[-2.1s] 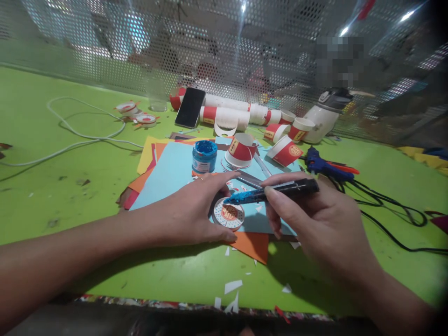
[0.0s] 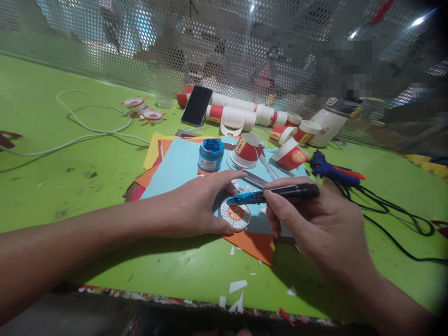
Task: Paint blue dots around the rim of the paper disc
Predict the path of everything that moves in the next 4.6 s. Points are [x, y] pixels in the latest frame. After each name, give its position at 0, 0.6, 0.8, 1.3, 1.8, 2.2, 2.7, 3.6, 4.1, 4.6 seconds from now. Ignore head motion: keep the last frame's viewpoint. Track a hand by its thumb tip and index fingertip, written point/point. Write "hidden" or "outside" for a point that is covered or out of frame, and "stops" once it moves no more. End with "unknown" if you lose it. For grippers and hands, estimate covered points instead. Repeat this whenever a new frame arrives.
black marker with blue paint-covered tip: [273, 195] [288, 194] [282, 195] [277, 194] [276, 194] [276, 196] [293, 193] [278, 195] [278, 200] [281, 199]
right hand: [266, 195]/[265, 194] [278, 190]/[278, 195] [276, 191]/[276, 196] [271, 191]/[272, 193] [271, 191]/[271, 194] [268, 193]/[269, 198] [282, 188]/[283, 197] [271, 190]/[272, 197] [268, 195]/[270, 198] [273, 193]/[274, 197]

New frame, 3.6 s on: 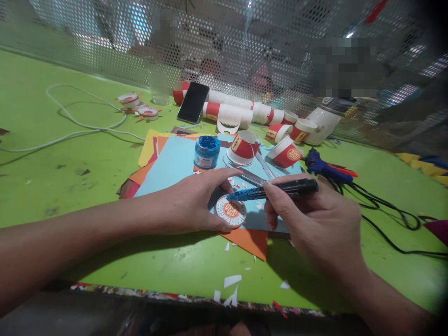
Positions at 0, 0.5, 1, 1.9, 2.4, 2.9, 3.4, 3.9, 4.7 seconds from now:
black marker with blue paint-covered tip: [272, 191] [272, 196] [275, 195] [275, 192] [273, 195] [273, 198] [295, 195] [276, 195] [274, 200]
right hand: [266, 186]/[267, 193] [262, 191]/[265, 195] [267, 189]/[268, 193] [266, 186]/[268, 194] [262, 190]/[267, 198] [259, 193]/[268, 200] [287, 184]/[287, 197] [268, 192]/[269, 194] [268, 203]/[267, 196]

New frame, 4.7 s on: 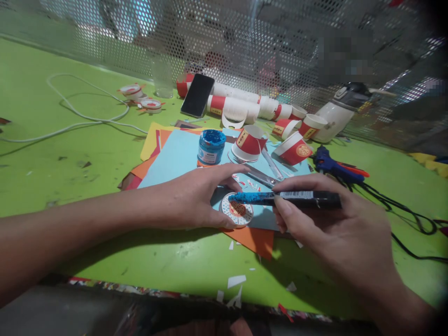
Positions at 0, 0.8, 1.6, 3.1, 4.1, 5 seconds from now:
black marker with blue paint-covered tip: [283, 199] [285, 199] [282, 202] [285, 197] [311, 189] [288, 196]
right hand: [276, 202]/[275, 194] [278, 204]/[275, 196] [277, 205]/[274, 203] [283, 199]/[278, 195] [300, 187]/[296, 185] [281, 194]/[279, 193]

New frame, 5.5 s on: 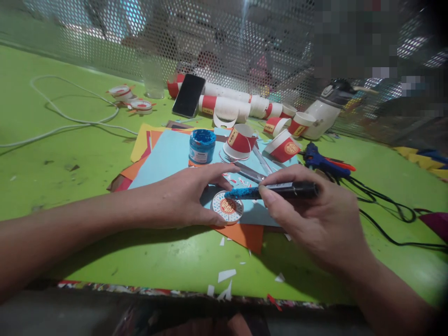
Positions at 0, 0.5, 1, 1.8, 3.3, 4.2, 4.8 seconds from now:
black marker with blue paint-covered tip: [271, 191] [295, 186] [287, 189] [272, 191] [263, 196] [271, 194] [266, 195]
left hand: [228, 223]/[240, 168] [231, 222]/[243, 174] [230, 229]/[242, 169] [226, 226]/[242, 169] [229, 224]/[242, 171] [227, 224]/[243, 172] [228, 223]/[245, 177]
right hand: [264, 192]/[264, 195] [283, 181]/[283, 184] [280, 183]/[275, 183] [266, 189]/[261, 189] [256, 199]/[251, 194] [266, 195]/[261, 192] [262, 195]/[256, 191]

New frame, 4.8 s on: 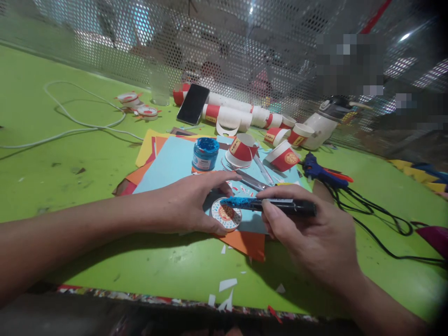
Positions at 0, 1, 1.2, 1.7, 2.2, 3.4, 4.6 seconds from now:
right hand: [264, 205]/[259, 200] [274, 197]/[268, 198] [268, 198]/[263, 198] [265, 200]/[261, 199] [264, 201]/[261, 203] [261, 201]/[260, 200] [263, 199]/[259, 199]

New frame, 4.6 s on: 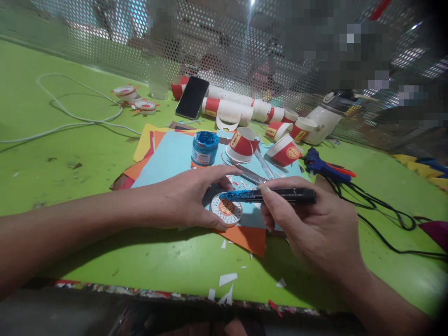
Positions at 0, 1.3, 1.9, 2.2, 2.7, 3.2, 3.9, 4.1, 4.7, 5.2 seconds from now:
black marker with blue paint-covered tip: [267, 196] [267, 196] [277, 193] [272, 194] [273, 193] [273, 193] [270, 193] [268, 198] [275, 194] [274, 193]
right hand: [263, 193]/[260, 194] [265, 192]/[262, 195] [272, 187]/[269, 193] [267, 189]/[265, 192] [269, 189]/[267, 193] [266, 189]/[265, 192] [261, 190]/[263, 194] [257, 194]/[260, 199] [267, 188]/[268, 195] [267, 185]/[269, 194]

